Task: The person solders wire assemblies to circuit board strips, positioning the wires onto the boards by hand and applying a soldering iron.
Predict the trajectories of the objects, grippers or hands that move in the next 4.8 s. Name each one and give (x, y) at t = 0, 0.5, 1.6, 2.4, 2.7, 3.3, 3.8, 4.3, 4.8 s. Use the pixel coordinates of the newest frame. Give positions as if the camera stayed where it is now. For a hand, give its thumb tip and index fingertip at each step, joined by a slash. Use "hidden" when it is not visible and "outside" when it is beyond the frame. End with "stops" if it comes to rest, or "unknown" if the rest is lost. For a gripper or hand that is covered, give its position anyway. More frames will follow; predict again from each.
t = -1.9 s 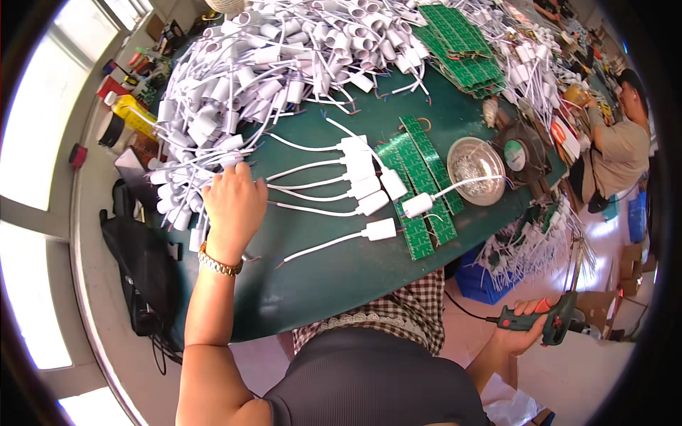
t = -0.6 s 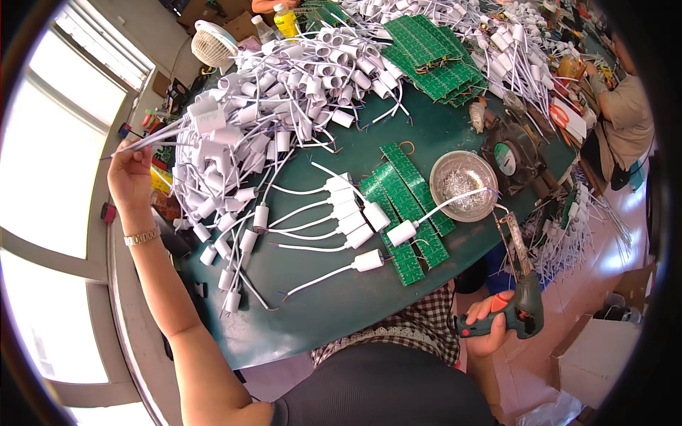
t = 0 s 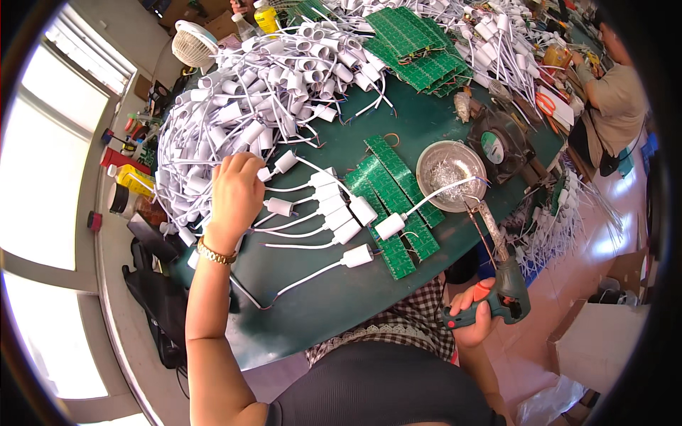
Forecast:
dark green soldering gun: (508, 284) (502, 292) (457, 335) (436, 345) (448, 350) (438, 345) (453, 345) (453, 336) (445, 331)
left hand: (256, 181)/(260, 167) (245, 137)/(244, 127) (370, 267)/(373, 265) stops
right hand: (484, 304)/(486, 280) (479, 310)/(481, 286) (428, 350)/(425, 345) (425, 357)/(425, 346) (431, 360)/(431, 350) (424, 357)/(428, 350) (426, 362)/(428, 351) (427, 354)/(427, 347) (426, 353)/(427, 338)

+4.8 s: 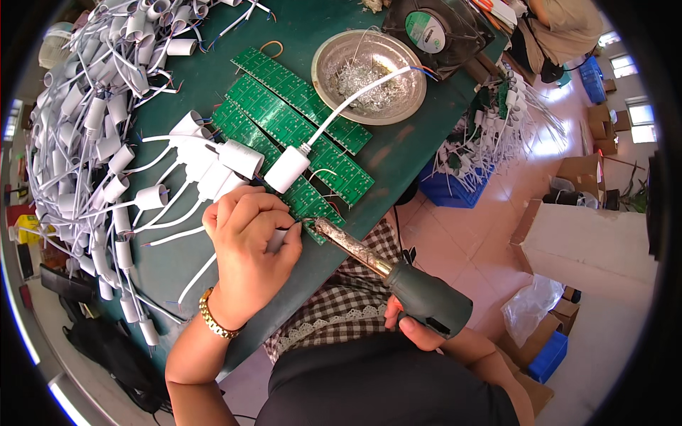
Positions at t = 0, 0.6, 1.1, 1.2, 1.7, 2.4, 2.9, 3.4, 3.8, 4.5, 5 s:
dark green soldering gun: (412, 289) (444, 284) (421, 284) (417, 282) (402, 289) (408, 289) (420, 286) (422, 284) (420, 284) (415, 285) (434, 280)
left hand: (288, 231)/(286, 226) (287, 229)/(285, 227) (285, 228)/(285, 226) (284, 228)/(284, 226) (285, 228)/(285, 227) (287, 228)/(285, 224) (289, 227)/(285, 223) (286, 226)/(284, 225) (283, 227)/(284, 226) (285, 227)/(287, 224) (202, 219)/(197, 196)
right hand: (397, 324)/(391, 302) (421, 323)/(408, 300) (402, 322)/(396, 301) (399, 320)/(393, 302) (386, 320)/(382, 302) (389, 322)/(383, 306) (395, 321)/(391, 307) (402, 322)/(393, 288) (395, 320)/(391, 305) (392, 322)/(387, 302) (405, 318)/(401, 289)

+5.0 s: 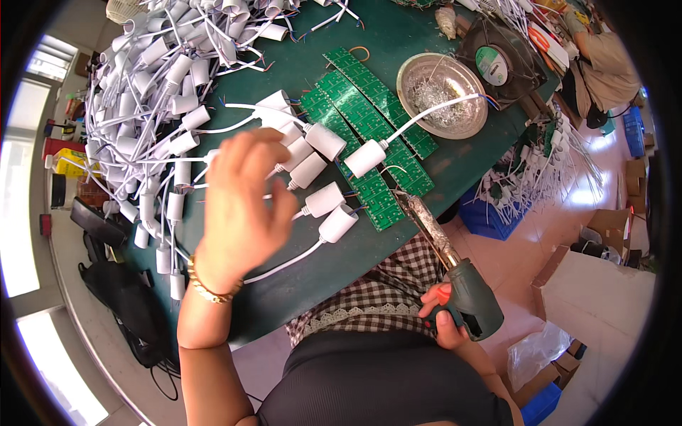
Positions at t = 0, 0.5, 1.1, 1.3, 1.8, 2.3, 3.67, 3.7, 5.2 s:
dark green soldering gun: (467, 285) (460, 285) (466, 275) (480, 280) (472, 279) (470, 288) (449, 305) (450, 305) (452, 297)
white socket with wire: (223, 155) (219, 153) (359, 315) (371, 260) (334, 259) (341, 240) (347, 241) (347, 241) (351, 231)
left hand: (276, 186)/(279, 163) (214, 170)/(220, 139) (347, 312)/(356, 292) (381, 269)/(382, 255) (342, 268)/(362, 260) (352, 230)/(356, 226) stops
right hand: (434, 317)/(436, 289) (434, 314)/(431, 287) (437, 308)/(437, 281) (450, 309)/(452, 288) (444, 310)/(448, 280) (444, 319)/(442, 290) (429, 324)/(431, 313) (429, 322)/(431, 311) (429, 321)/(429, 303)

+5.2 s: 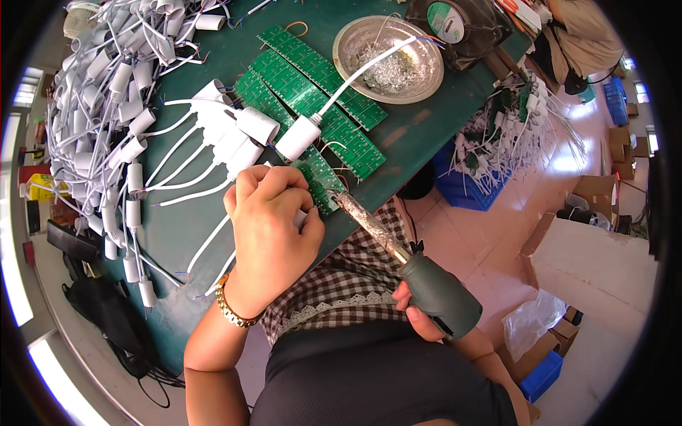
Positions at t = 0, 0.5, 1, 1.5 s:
dark green soldering gun: (426, 280) (440, 269) (462, 250) (497, 225)
white socket with wire: (299, 218) (299, 221) (300, 223) (303, 240)
green circuit board strip: (289, 143) (289, 143) (289, 143) (281, 170)
left hand: (304, 214)/(304, 211) (303, 215)/(304, 213) (301, 209)/(300, 203) (232, 136)/(214, 113)
right hand: (404, 308)/(402, 288) (412, 307)/(403, 278) (430, 289)/(426, 259) (466, 258)/(469, 220)

